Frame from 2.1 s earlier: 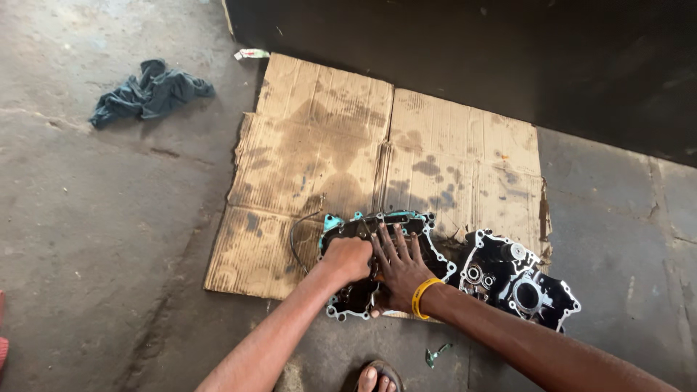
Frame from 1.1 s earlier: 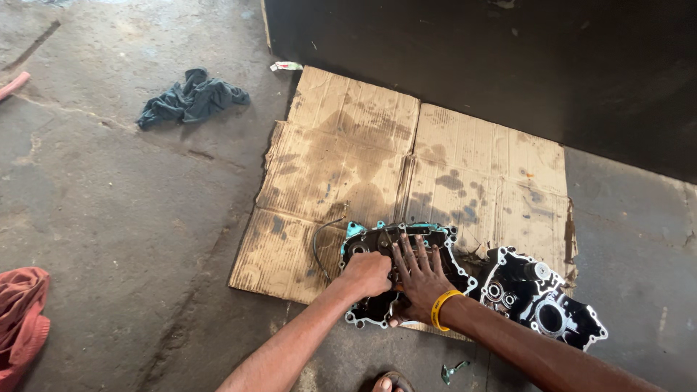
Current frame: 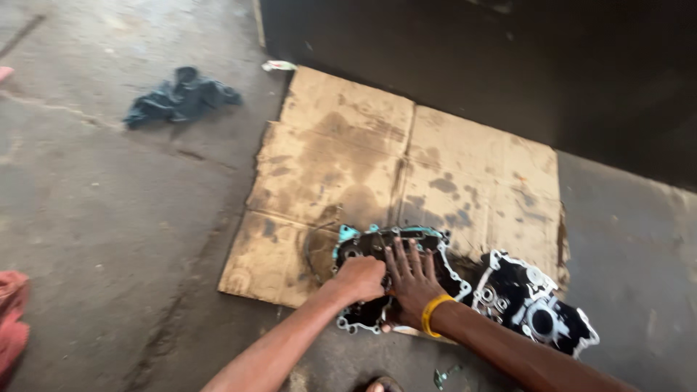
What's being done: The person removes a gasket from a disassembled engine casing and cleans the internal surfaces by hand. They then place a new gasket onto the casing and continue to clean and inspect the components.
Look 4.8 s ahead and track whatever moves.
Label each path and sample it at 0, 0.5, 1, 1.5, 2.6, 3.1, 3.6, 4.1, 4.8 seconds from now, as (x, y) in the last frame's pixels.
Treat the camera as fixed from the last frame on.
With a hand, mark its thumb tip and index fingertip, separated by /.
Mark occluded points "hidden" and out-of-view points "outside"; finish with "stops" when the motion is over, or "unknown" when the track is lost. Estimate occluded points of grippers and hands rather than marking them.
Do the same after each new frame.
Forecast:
black engine casing half with teal gasket: (394, 275) (392, 277) (393, 275) (384, 250) (378, 240) (383, 247) stops
left hand: (376, 288)/(371, 283) (371, 287)/(368, 283) (378, 285)/(370, 279) (360, 246)/(357, 247) (360, 238)/(362, 237) (363, 238)/(363, 235) (366, 238)/(361, 236) stops
right hand: (382, 329)/(391, 251) (379, 329)/(390, 249) (381, 329)/(392, 249) (393, 298)/(405, 239) (397, 222)/(417, 203) (409, 267)/(420, 221) (410, 250)/(416, 206) (405, 246)/(411, 203) (398, 254)/(413, 205)

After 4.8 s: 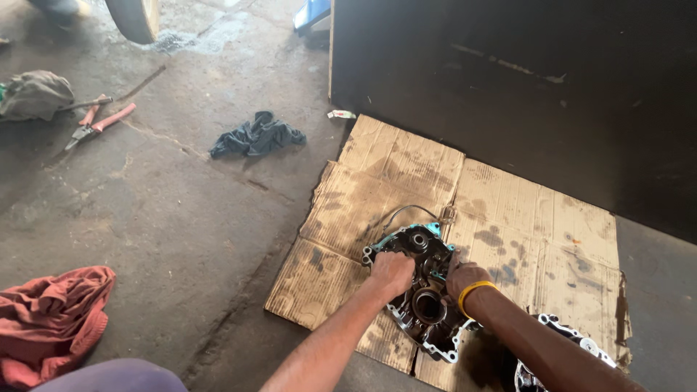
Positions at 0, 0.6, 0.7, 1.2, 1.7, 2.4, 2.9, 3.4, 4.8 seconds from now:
right hand: (442, 297)/(460, 249) (441, 299)/(456, 248) (442, 300)/(455, 249) (438, 298)/(455, 245) (441, 297)/(456, 243) (437, 263)/(450, 259) (447, 291)/(463, 262) (444, 325)/(459, 255) (450, 327)/(454, 256)

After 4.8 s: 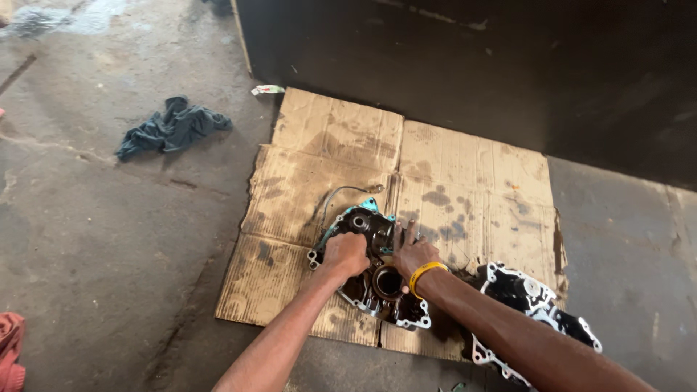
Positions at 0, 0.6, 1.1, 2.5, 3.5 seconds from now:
right hand: (405, 294)/(401, 224) (409, 283)/(392, 224) (408, 284)/(391, 223) (413, 287)/(398, 226) (401, 257)/(399, 227)

